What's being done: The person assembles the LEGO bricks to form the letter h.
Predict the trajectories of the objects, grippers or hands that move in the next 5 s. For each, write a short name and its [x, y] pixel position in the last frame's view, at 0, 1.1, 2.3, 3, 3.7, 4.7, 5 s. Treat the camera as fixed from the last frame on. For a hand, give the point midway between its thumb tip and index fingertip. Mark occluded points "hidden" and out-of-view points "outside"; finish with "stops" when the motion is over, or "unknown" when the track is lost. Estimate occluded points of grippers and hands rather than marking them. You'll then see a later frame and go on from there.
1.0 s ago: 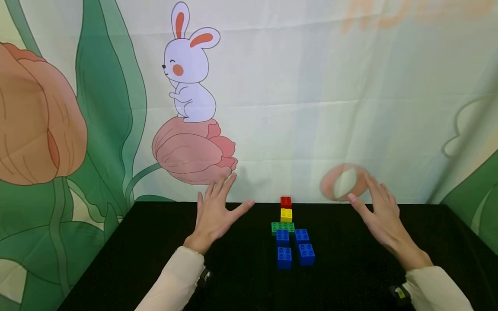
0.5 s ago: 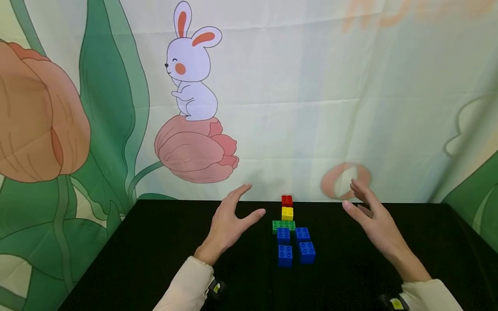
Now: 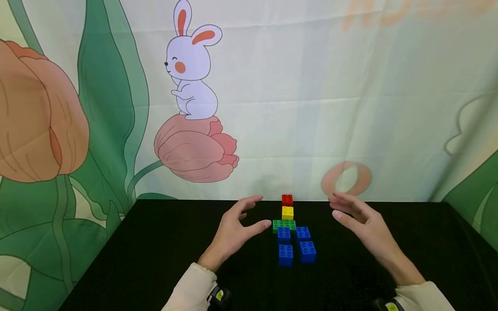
blue square LEGO brick: [308, 251] [308, 251] [308, 251] [308, 252] [306, 246] [292, 239] [290, 241]
left hand: [265, 204] [277, 231] [278, 240] stops
right hand: [326, 198] [310, 227] [309, 236] [309, 238] [306, 232] [294, 227] [292, 228]

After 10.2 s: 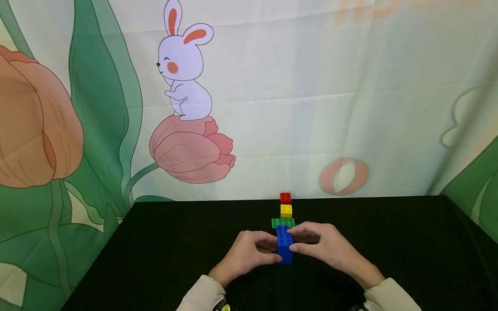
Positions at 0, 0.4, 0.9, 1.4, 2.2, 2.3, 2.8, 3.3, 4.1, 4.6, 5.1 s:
blue square LEGO brick: [286, 257] [284, 254] [275, 246] [263, 239] [254, 229] stops
blue square LEGO brick: [286, 244] [284, 241] [274, 234] [262, 226] [253, 216] stops
left hand: [279, 242] [277, 240] [269, 233] [259, 226] [250, 216] stops
right hand: [287, 232] [291, 226] [298, 217] [303, 216] [303, 217] [303, 217] [303, 218] [302, 220] stops

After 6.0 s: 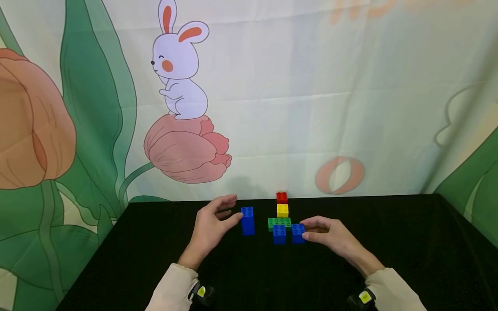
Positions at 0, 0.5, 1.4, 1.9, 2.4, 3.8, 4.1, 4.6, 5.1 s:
blue square LEGO brick: [279, 234] [279, 234] [279, 234] [279, 234] [279, 234] [281, 235] [281, 232] [286, 225] [291, 221]
left hand: [240, 202] [250, 202] [270, 202] [276, 211] [277, 218] [279, 225] [279, 222] [283, 215] [289, 212]

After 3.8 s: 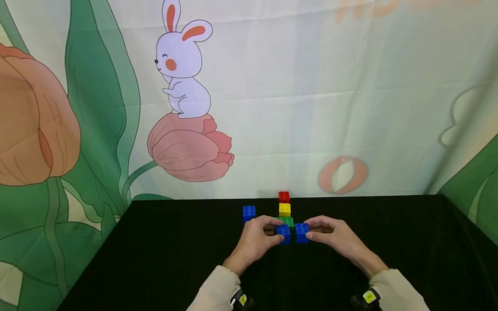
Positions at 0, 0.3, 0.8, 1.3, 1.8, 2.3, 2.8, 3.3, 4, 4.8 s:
blue square LEGO brick: [283, 234] [283, 232] [288, 224] [293, 220] [299, 221] [301, 221] stops
left hand: [281, 224] [281, 221] [285, 214] [292, 211] [297, 211] [298, 211] [299, 212] stops

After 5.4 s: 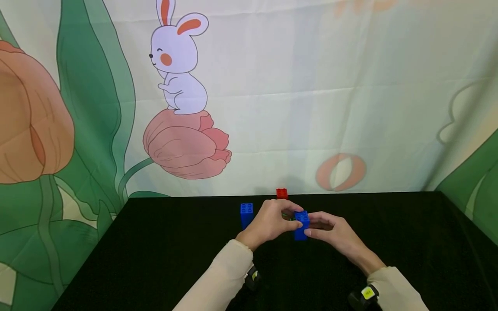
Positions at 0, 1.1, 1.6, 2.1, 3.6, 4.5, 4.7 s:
left hand: [298, 212] [296, 207] [283, 202] [269, 199] [246, 204] [245, 211] [246, 212]

